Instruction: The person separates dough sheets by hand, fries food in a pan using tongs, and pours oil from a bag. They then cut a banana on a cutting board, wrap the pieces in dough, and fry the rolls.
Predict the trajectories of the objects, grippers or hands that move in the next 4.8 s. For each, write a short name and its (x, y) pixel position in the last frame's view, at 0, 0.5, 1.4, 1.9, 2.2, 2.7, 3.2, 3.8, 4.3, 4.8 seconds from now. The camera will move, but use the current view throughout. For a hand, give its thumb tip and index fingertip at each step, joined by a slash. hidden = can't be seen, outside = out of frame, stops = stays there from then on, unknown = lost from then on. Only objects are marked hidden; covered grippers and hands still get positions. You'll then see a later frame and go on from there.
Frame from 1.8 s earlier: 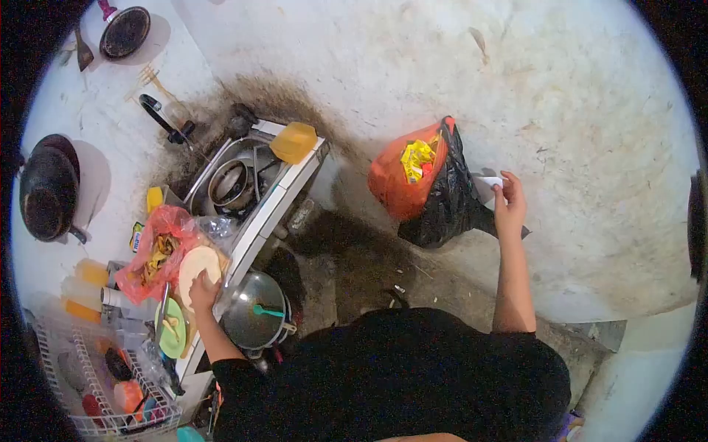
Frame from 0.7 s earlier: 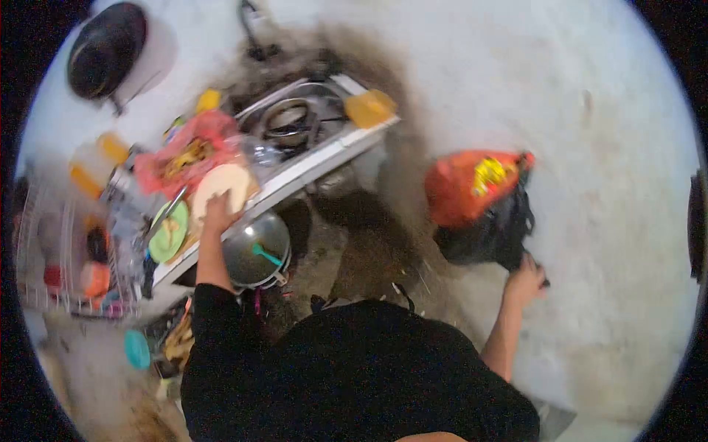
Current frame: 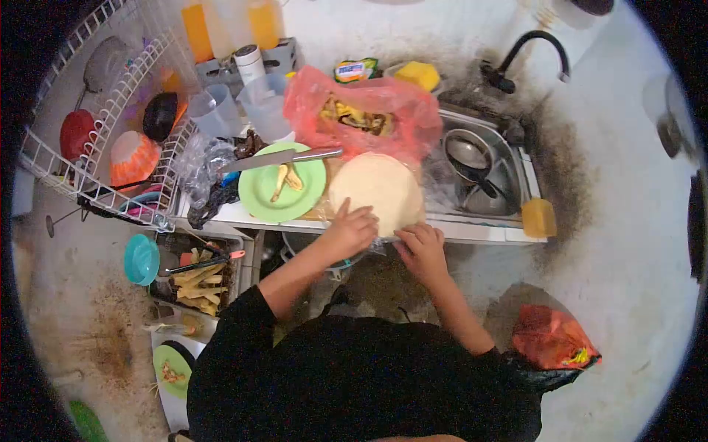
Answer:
single round dough sheet: hidden hidden hidden (371, 192) (372, 190) (371, 187) (367, 176) (387, 162) (411, 147) (431, 137)
left hand: (371, 239)/(375, 229) (358, 232)/(360, 217) (368, 236)/(370, 222) (368, 226)/(361, 222) (366, 234)/(360, 226) (355, 238)/(360, 224) (355, 238)/(361, 228) (357, 236)/(364, 224) (354, 253)/(359, 238) (351, 252)/(359, 232)
right hand: (401, 247)/(401, 233) (386, 237)/(381, 228) (382, 225)/(380, 220) (379, 224)/(378, 216) (377, 219)/(379, 213) (372, 216)/(376, 205) (374, 192)/(379, 187) (406, 136)/(410, 135) (432, 122)/(432, 121) (446, 107)/(446, 106)

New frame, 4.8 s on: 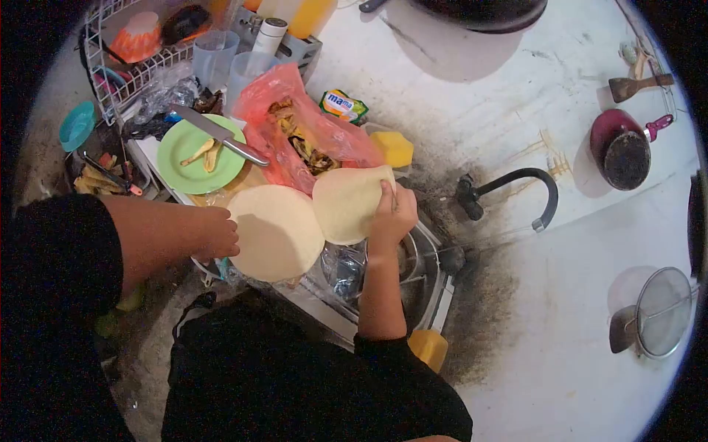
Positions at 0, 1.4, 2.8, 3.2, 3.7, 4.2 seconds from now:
stack of round dough sheets: (275, 232) (278, 239) (182, 91) (184, 101) (170, 93) (166, 94)
single round dough sheet: (351, 204) (395, 283) (165, 68) (157, 80) hidden hidden
left hand: (204, 261)/(224, 248) (262, 245)/(260, 230) (150, 88)/(160, 75) (145, 83)/(153, 77) (141, 104)/(136, 77) (118, 241)/(123, 237)
right hand: (388, 184)/(389, 184) (431, 259)/(423, 251) (180, 25)/(192, 35) (142, 96)/(150, 85) (167, 94)/(173, 91) (150, 194)/(141, 186)

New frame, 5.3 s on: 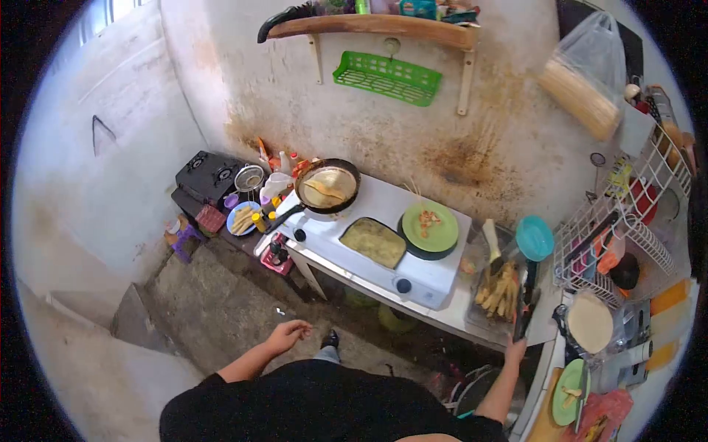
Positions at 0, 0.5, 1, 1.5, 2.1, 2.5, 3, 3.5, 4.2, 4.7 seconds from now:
black and metal tongs: (524, 304) (451, 273) (321, 187) (327, 181) (343, 190) (354, 198) (358, 200) (360, 195) (358, 207) (357, 188)
fried dough roll: (325, 190) (325, 190) (322, 189) (323, 186) (332, 169) (345, 178) (349, 179) (351, 197) (343, 192) (336, 161)
left hand: (301, 330)/(309, 328) (283, 271)/(290, 271) (254, 278)/(259, 275) (246, 290)/(250, 286) (255, 286)/(261, 281) (261, 283)/(267, 279) (263, 282)/(269, 279) (269, 277)/(275, 275) (267, 282)/(273, 280) (270, 284)/(276, 282)
right hand: (509, 333)/(523, 336) (444, 320)/(466, 307) (339, 200)/(349, 187) (344, 186)/(358, 179) (356, 213)/(370, 206) (366, 225)/(379, 218) (371, 224)/(386, 217) (371, 214)/(385, 210) (375, 233)/(388, 220) (368, 209)/(382, 203)

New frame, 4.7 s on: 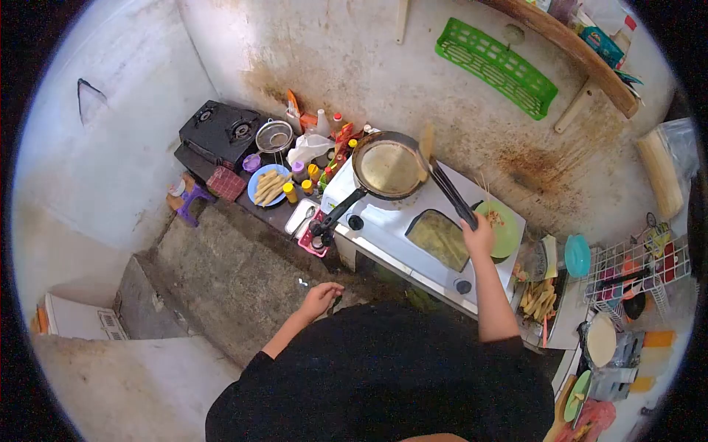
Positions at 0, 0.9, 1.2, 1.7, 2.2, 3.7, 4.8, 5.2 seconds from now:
black and metal tongs: (451, 193) (442, 206) (446, 202) (473, 215) (470, 221) (473, 233) (423, 196) (416, 188)
fried dough roll: (425, 151) (431, 175) (434, 193) (442, 202) (447, 200) (445, 211) (401, 160) (389, 164)
left hand: (334, 291)/(341, 289) (335, 290)/(341, 287) (343, 283)/(350, 279) (342, 282)/(349, 278) (342, 278)/(349, 276) (346, 280)/(353, 277) (349, 284)/(356, 281) (338, 291)/(344, 288)
right hand: (463, 221)/(475, 214) (451, 234)/(464, 227) (456, 229)/(467, 224) (487, 244)/(501, 227) (486, 247)/(496, 230) (489, 258)/(488, 267) (431, 225)/(440, 219) (424, 211)/(428, 217)

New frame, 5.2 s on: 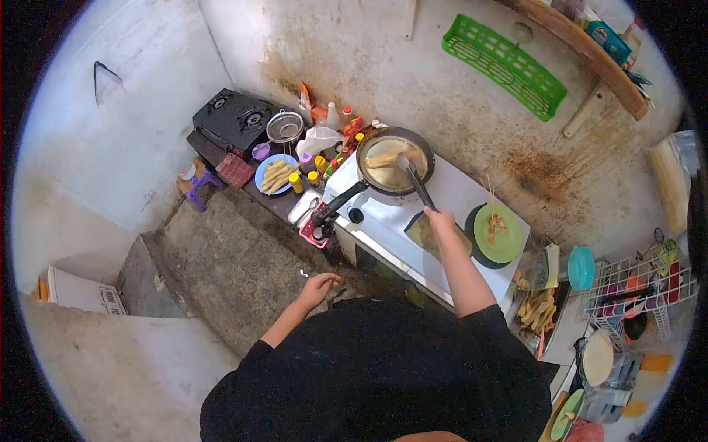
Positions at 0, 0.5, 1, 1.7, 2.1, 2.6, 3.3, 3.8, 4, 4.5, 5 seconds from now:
black and metal tongs: (417, 185) (413, 174) (427, 185) (438, 190) (437, 192) (522, 220) (567, 334) (560, 342) (568, 348) (534, 262) (527, 242)
fried dough roll: (393, 159) (396, 151) (405, 161) (410, 155) (416, 156) (506, 157) (536, 299) (536, 299) (536, 299) hidden hidden
left hand: (330, 282)/(337, 280) (326, 282)/(333, 279) (325, 279)/(332, 276) (327, 274)/(333, 272) (341, 279)/(347, 279) (371, 293)/(375, 294) (447, 341)/(450, 340) (428, 342)/(431, 341) (433, 338)/(437, 337) (422, 303)/(427, 303) (381, 268)/(387, 268)
right hand: (424, 208)/(428, 215) (420, 196)/(425, 204) (437, 218)/(451, 207) (440, 224)/(455, 214) (437, 223)/(452, 215) (512, 261)/(510, 257) (554, 357)/(564, 357) (549, 362)/(560, 363) (553, 370)/(563, 372) (537, 297)/(549, 287) (534, 271)/(546, 263)

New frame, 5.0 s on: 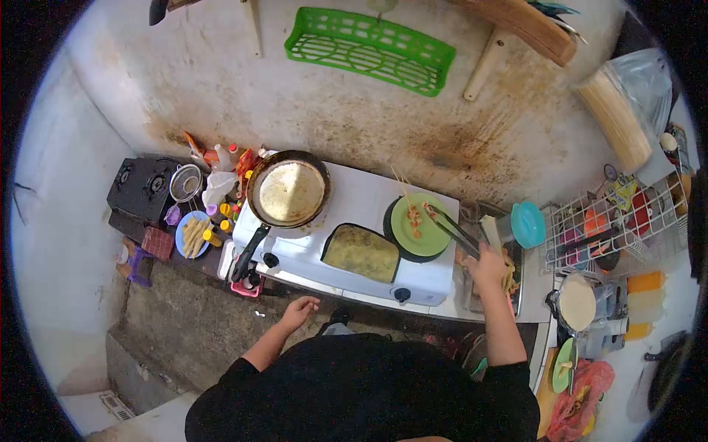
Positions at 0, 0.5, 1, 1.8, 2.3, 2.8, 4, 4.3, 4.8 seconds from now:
black and metal tongs: (452, 231) (402, 222) (302, 208) (314, 199) (368, 203) (431, 251) (446, 242) (448, 246) hidden
skewer with sausage pieces: (428, 210) (371, 195) (275, 195) (301, 194) (301, 194) (301, 194) (301, 194) (301, 194) hidden
left hand: (312, 305)/(318, 302) (309, 305)/(315, 302) (278, 337)/(281, 337) (274, 347)/(273, 350) (274, 347)/(272, 349) (279, 329)/(277, 329) (326, 316)/(328, 316) (415, 342)/(412, 343) (519, 394)/(515, 393)
right hand: (470, 260)/(482, 246) (433, 253)/(446, 231) (331, 225)/(340, 209) (343, 218)/(349, 197) (383, 232)/(394, 221) (426, 280)/(450, 272) (426, 274)/(468, 269) (467, 326)/(498, 332) (513, 423)/(524, 427)

